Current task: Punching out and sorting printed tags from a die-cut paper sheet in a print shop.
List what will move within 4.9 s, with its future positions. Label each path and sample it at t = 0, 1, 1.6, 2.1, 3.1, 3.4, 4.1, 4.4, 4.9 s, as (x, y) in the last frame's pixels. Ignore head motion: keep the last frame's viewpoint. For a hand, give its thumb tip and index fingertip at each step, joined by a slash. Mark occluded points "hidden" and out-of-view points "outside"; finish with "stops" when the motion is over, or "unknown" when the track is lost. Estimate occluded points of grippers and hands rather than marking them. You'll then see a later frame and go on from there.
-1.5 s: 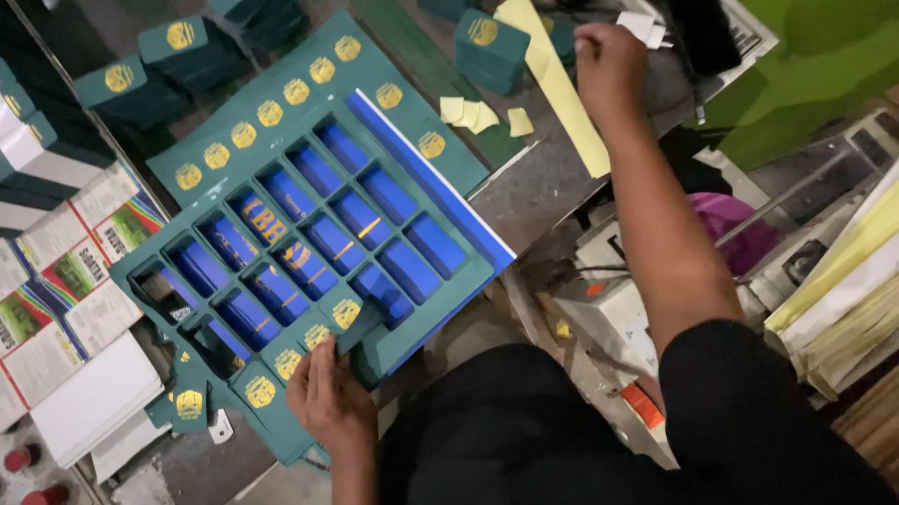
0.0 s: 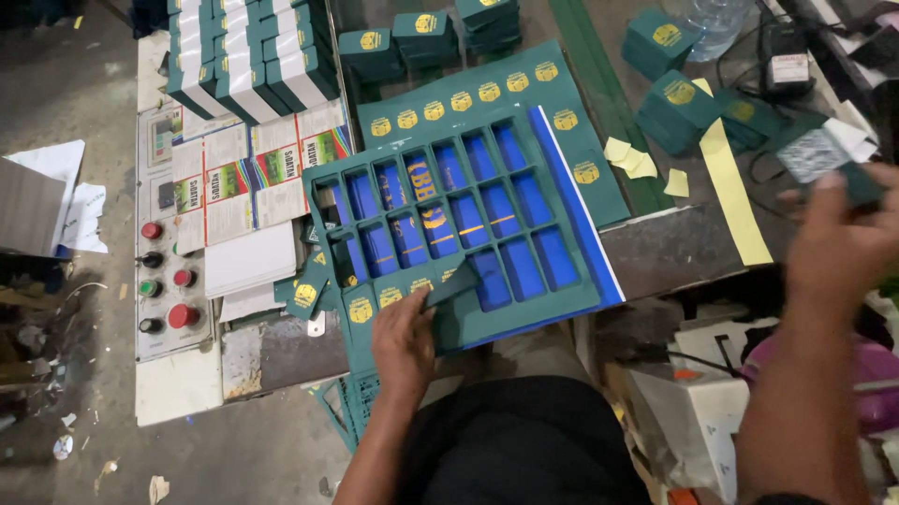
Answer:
small stack of green tags: (449, 288) (389, 354) (389, 338) (411, 311) (429, 306) (442, 342) (436, 296) (448, 289) (453, 283)
single green tag with QR code: (826, 166) (416, 316) (431, 290) (496, 266) (492, 265) hidden hidden hidden hidden
left hand: (426, 312)/(423, 290) (421, 332)/(413, 305) (424, 323)/(417, 298) (431, 320)/(423, 295) (436, 320)/(429, 297) (465, 342)/(458, 311) (437, 306)/(425, 278) (441, 313)/(429, 277) (441, 313)/(435, 274)
right hand: (824, 181)/(856, 164) (427, 364)/(406, 332) (426, 319)/(419, 284) (510, 265)/(519, 230) (505, 260)/(501, 244) (457, 313)/(439, 301) (465, 294)/(441, 268) (482, 295)/(446, 263) (488, 293)/(452, 259)

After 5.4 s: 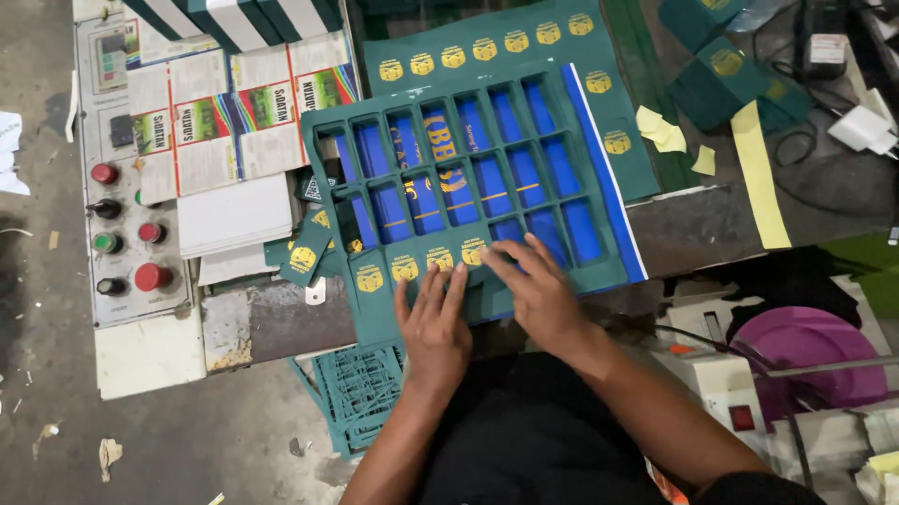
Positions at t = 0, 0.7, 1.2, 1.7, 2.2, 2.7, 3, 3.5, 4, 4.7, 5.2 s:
small stack of green tags: (478, 278) (541, 159) outside outside outside outside stops
left hand: (449, 304)/(457, 265) (448, 283)/(404, 242) (432, 281)/(404, 247) (431, 277)/(404, 247) (439, 272)/(414, 243) (441, 259)/(412, 226) (434, 254)/(407, 223) (438, 273)/(430, 262) (415, 234)/(411, 219) (421, 236)/(411, 236) (419, 238)/(410, 242)
right hand: (516, 278)/(486, 248) (579, 162)/(582, 130) outside outside outside outside outside (507, 302)/(502, 277) (494, 323)/(493, 290) (485, 247)/(487, 238) (467, 215)/(459, 228)

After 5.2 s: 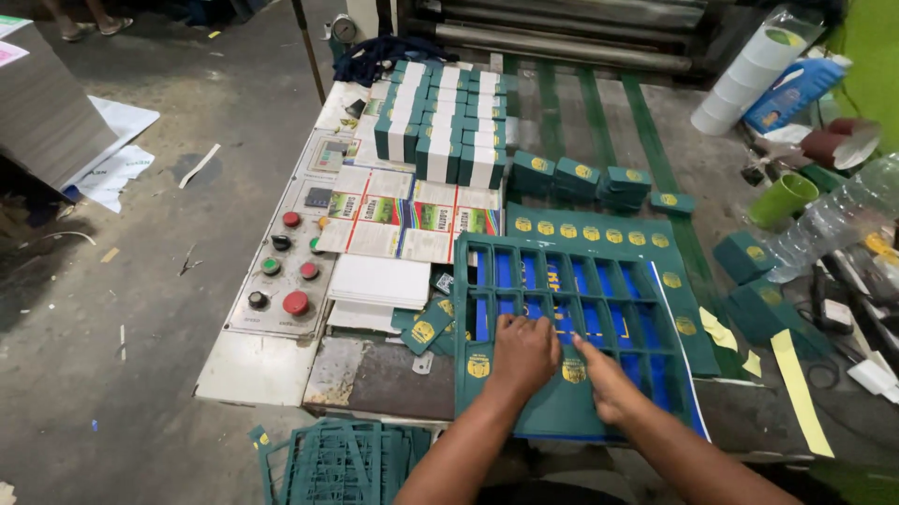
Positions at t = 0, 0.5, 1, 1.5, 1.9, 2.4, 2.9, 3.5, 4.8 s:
small stack of green tags: (573, 382) (569, 374) (578, 385) (581, 387) (577, 391) (577, 378) (576, 367) (596, 368) (581, 362)
left hand: (555, 335)/(546, 335) (557, 322)/(548, 325) (561, 330)/(550, 334) (560, 331)/(551, 338) (558, 332)/(548, 339) (557, 320)/(547, 323) (575, 314)/(565, 317) (600, 420)/(603, 372) (577, 366)/(572, 351)
right hand: (574, 338)/(556, 349) (577, 332)/(571, 361) (583, 340)/(566, 357) (581, 344)/(560, 352) (572, 343)/(554, 352) (578, 330)/(566, 359) (578, 324)/(558, 336) (582, 319)/(553, 334) (568, 327)/(548, 335)

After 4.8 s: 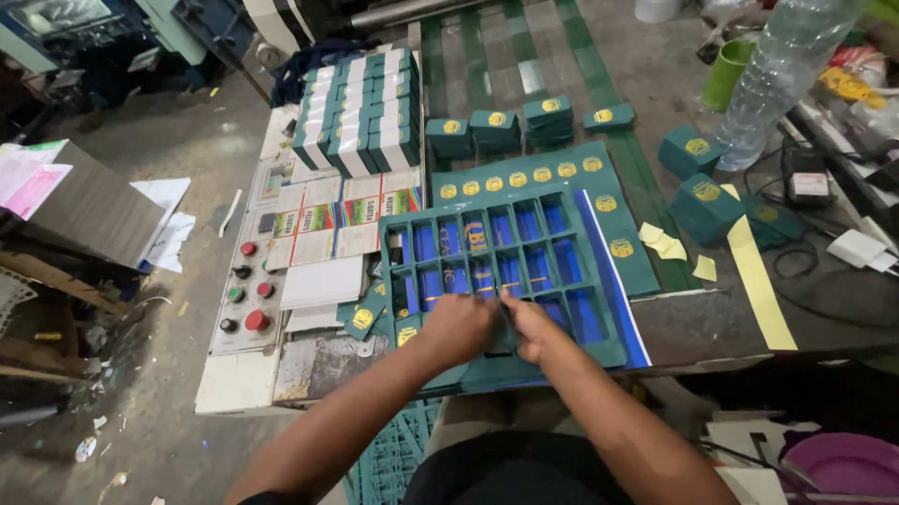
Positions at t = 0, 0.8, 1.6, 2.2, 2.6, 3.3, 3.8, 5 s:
green die-cut sheet stack: (497, 288) (497, 286) (495, 293) (488, 299) (473, 296) stops
small stack of green tags: (501, 327) (496, 332) (448, 320) (444, 337) (434, 347) (433, 356) (447, 339) (452, 368)
left hand: (490, 333)/(484, 319) (498, 327)/(480, 315) (443, 319)/(442, 318) (438, 337)/(441, 334) (431, 345)/(430, 341) (438, 367)/(428, 344) (448, 356)/(433, 323) (434, 383)/(433, 359)
right hand: (503, 293)/(487, 306) (505, 294)/(488, 314) (506, 291)/(490, 319) (499, 315)/(500, 324) (520, 305)/(514, 311) (459, 362)/(443, 334) (457, 353)/(445, 317) (474, 374)/(469, 344)

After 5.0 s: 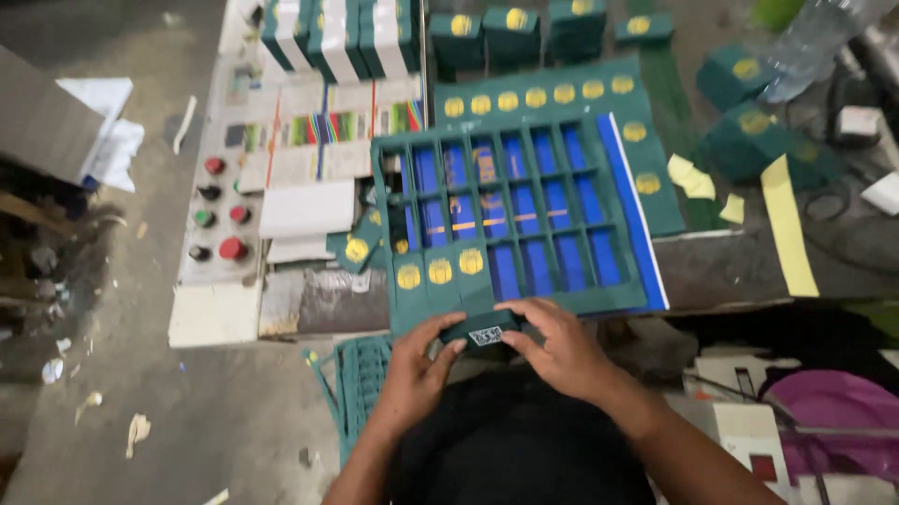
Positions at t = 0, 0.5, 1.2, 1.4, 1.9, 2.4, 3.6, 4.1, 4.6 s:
small stack of green tags: (480, 330) (484, 347) (485, 343) (480, 363) (480, 372) (468, 378) (462, 375) (464, 377) (489, 355)
left hand: (461, 345)/(459, 318) (448, 333)/(475, 345) (445, 324)/(457, 336) (431, 317)/(457, 338) (452, 317)/(470, 354) (454, 319)/(466, 363) (459, 321)/(469, 359) (463, 324)/(470, 361) (443, 329)/(456, 345)
right hand: (506, 338)/(501, 304) (529, 343)/(505, 339) (506, 351)/(504, 334) (493, 382)/(494, 359) (503, 376)/(493, 372) (499, 383)/(489, 371) (506, 369)/(500, 367) (510, 363)/(498, 365) (496, 364)/(493, 330)

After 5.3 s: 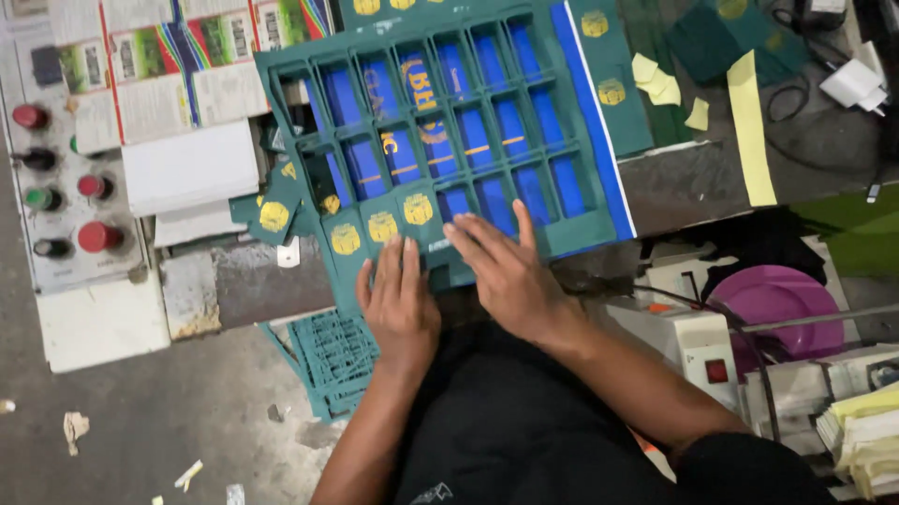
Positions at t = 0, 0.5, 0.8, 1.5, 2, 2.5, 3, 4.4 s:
small stack of green tags: (447, 261) (442, 259) (458, 234) (485, 250) outside hidden hidden outside
left hand: (420, 274)/(407, 244) (436, 276)/(384, 236) (468, 259)/(446, 244) (475, 271)/(466, 242) (432, 218)/(416, 184) (406, 212)/(392, 190) (412, 227)/(399, 210) (391, 203)/(381, 189)
right hand: (478, 263)/(451, 228) (480, 267)/(465, 242) (493, 259)/(488, 226) (501, 274)/(496, 207) outside unknown

